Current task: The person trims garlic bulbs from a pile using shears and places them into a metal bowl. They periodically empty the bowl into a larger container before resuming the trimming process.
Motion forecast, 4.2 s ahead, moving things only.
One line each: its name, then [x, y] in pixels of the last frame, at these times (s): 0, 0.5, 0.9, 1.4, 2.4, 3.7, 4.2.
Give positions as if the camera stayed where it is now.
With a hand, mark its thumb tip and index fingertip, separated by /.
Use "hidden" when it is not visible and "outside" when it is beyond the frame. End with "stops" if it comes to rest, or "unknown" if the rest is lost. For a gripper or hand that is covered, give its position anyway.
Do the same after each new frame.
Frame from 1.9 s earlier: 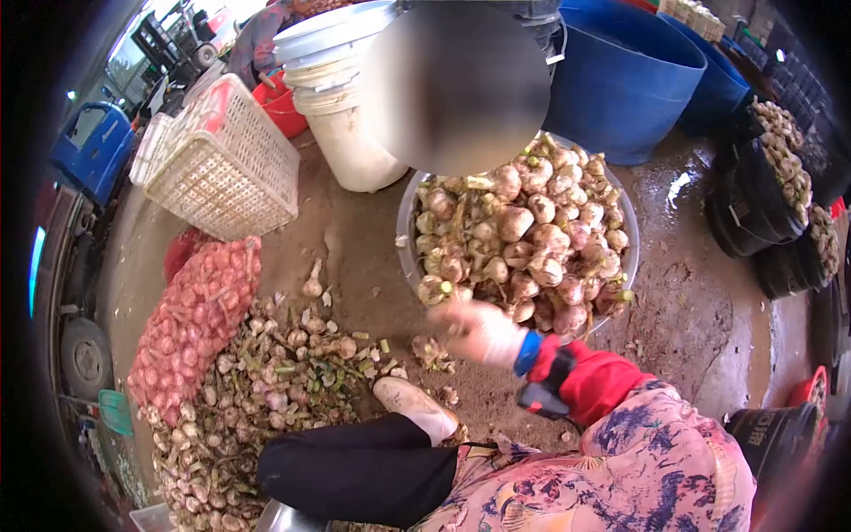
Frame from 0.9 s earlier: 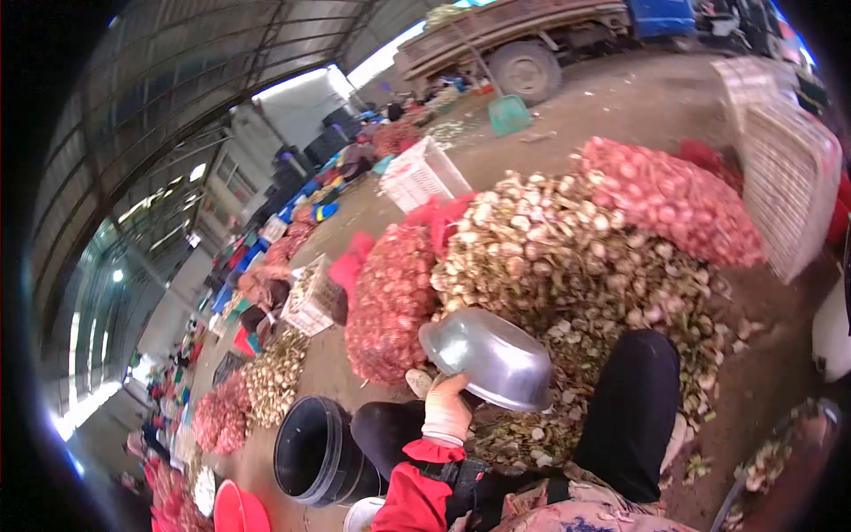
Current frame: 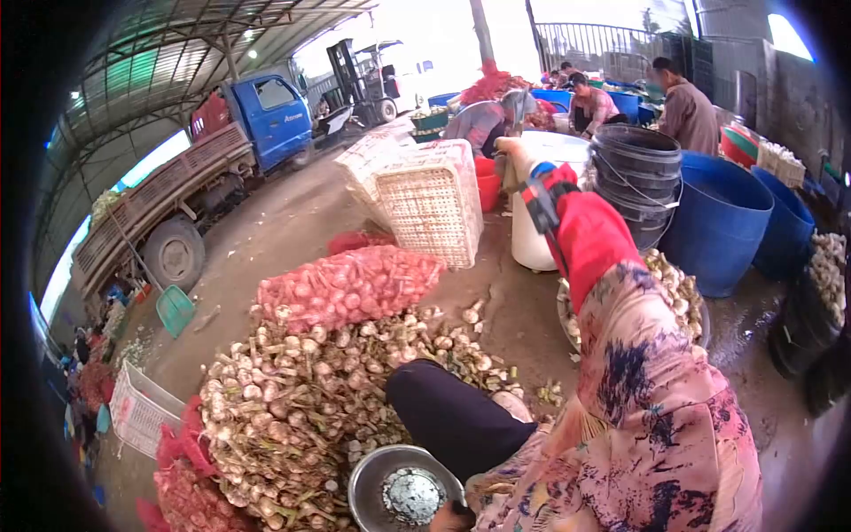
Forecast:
round metal bowl: [406, 493] [405, 497] [409, 485] [431, 473] [432, 488] [381, 388] [429, 484]
wide-bladed trimming knife: hidden hidden [304, 392] [363, 470] hidden hidden hidden
left hand: [466, 509]/[459, 506] outside outside [409, 521]/[400, 520] [266, 478]/[259, 481] [425, 494]/[412, 479] outside
right hand: [497, 142]/[495, 148] [451, 180]/[451, 180] [330, 434]/[325, 424] [384, 492]/[376, 485] [411, 437]/[408, 420] [417, 328]/[411, 313] [433, 423]/[431, 419]

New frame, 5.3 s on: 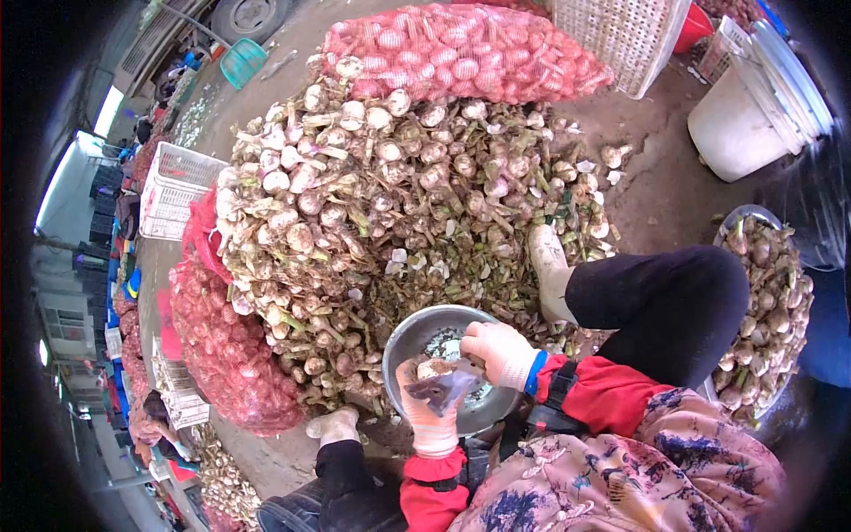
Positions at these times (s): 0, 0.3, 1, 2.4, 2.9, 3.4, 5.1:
wide-bladed trimming knife: [445, 384] [472, 283] hidden [423, 405] [441, 393] [431, 386] hidden
garlic bulb: [433, 372] [406, 391] [435, 369] hidden hidden hidden hidden
garlic bulb: hidden hidden hidden [408, 381] [415, 384] [356, 384] hidden
left hand: [462, 383]/[424, 361] [437, 396]/[389, 372] [449, 369]/[436, 356] [420, 387]/[390, 364] [450, 397]/[404, 368] [354, 394]/[362, 368] unknown
right hand: [475, 361]/[472, 355] [487, 305]/[485, 294] [492, 319]/[489, 300] [461, 383]/[452, 377] [466, 373]/[452, 364] [449, 367]/[443, 361] unknown

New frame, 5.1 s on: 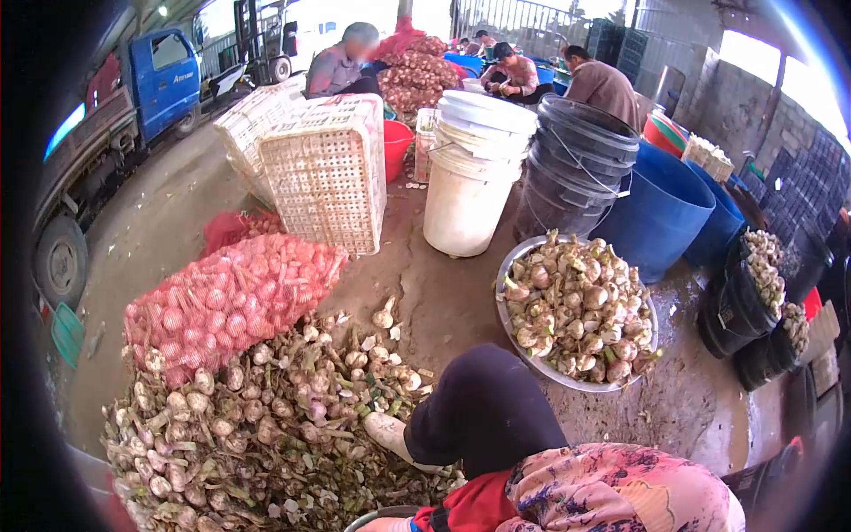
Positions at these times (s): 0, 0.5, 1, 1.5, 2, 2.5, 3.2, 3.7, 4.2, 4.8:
wide-bladed trimming knife: hidden hidden outside outside outside outside [351, 519] outside outside outside

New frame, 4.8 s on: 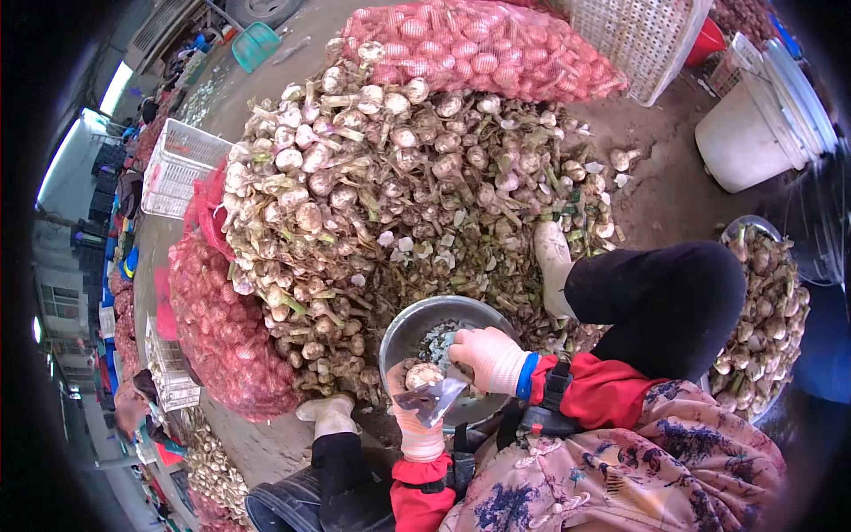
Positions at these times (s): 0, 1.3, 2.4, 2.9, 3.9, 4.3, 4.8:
wide-bladed trimming knife: [436, 395] [465, 294] [417, 402] [441, 359] [481, 287] [451, 304] [414, 347]
garlic bulb: hidden [371, 366] [404, 381] [440, 399] [442, 367] hidden hidden
garlic bulb: hidden hidden hidden hidden hidden [367, 369] [341, 362]
left hand: [439, 384]/[411, 362] [388, 359]/[380, 356] [429, 397]/[390, 363] [465, 403]/[416, 371] [445, 366]/[430, 355] [375, 371]/[355, 368] [359, 371]/[335, 353]
right hand: [473, 370]/[464, 362] [461, 331]/[462, 319] [451, 382]/[439, 375] [486, 341]/[481, 332] [470, 322]/[472, 305] [446, 336]/[446, 328] [428, 361]/[422, 348]

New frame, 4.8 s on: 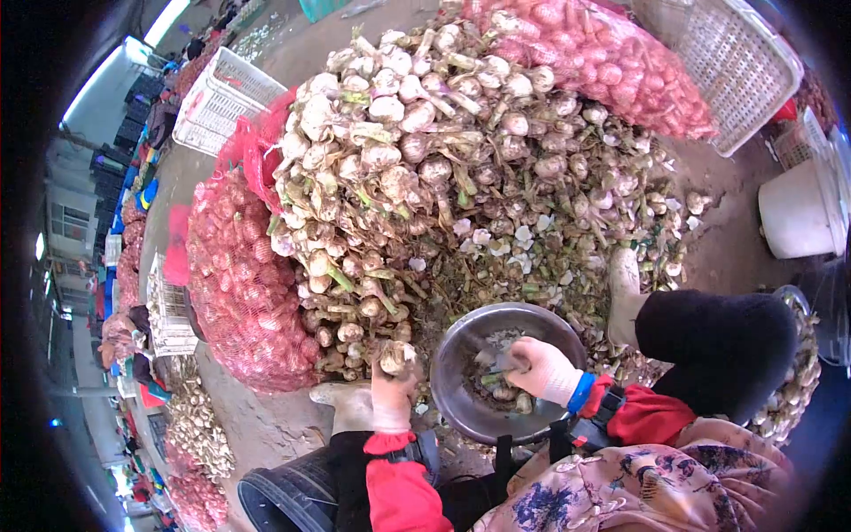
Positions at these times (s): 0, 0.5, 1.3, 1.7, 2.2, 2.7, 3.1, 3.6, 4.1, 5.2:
wide-bladed trimming knife: [497, 359] [495, 427] [543, 386] [540, 352] [535, 317] [541, 295] [527, 397] [534, 371] [526, 406] [519, 333]
garlic bulb: [396, 358] [495, 395] [451, 401] [482, 395] hidden hidden hidden hidden hidden hidden
garlic bulb: hidden hidden hidden hidden [371, 309] [422, 326] [486, 398] [522, 424] [482, 404] hidden
left hand: [417, 372]/[389, 346] [503, 405]/[483, 371] [482, 409]/[459, 387] [500, 396]/[498, 380] [393, 315]/[373, 310] [440, 349]/[434, 335] [515, 408]/[480, 370] [551, 430]/[512, 403] [492, 417]/[481, 394] [454, 317]/[439, 291]
right hand: [512, 377]/[506, 361] [538, 409]/[531, 398] [555, 375]/[551, 368] [551, 354]/[546, 341] [530, 350]/[530, 341] [515, 349]/[509, 331] [536, 402]/[527, 389] [565, 376]/[556, 366] [540, 394]/[539, 385] [524, 349]/[523, 339]

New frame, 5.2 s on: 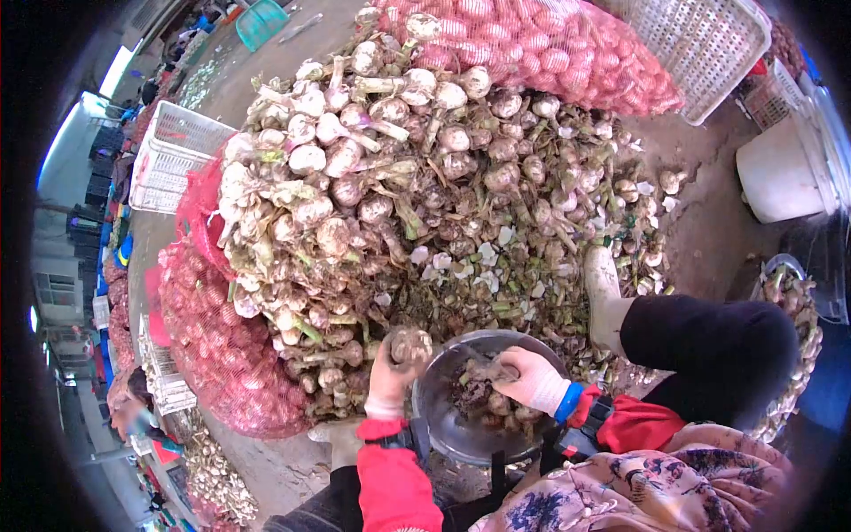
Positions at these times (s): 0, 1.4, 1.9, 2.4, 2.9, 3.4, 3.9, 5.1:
wide-bladed trimming knife: [488, 368] hidden [496, 450] [487, 388] [525, 329] [499, 355] [479, 386] [526, 337]
garlic bulb: [408, 348] [522, 509] [417, 473] [430, 427] [454, 396] hidden hidden hidden
garlic bulb: hidden hidden hidden hidden hidden [407, 360] [392, 382] [466, 470]
left hand: [422, 358]/[404, 331] [546, 496]/[486, 485] [428, 483]/[432, 473] [463, 434]/[441, 414] [475, 406]/[457, 384] [412, 364]/[399, 353] [414, 394]/[378, 359] [499, 473]/[459, 454]
right hand: [495, 385]/[494, 373] [530, 397]/[523, 381] [511, 439]/[507, 432] [515, 406]/[502, 390] [517, 379]/[513, 367] [495, 387]/[495, 371] [490, 398]/[487, 389] [541, 362]/[541, 353]

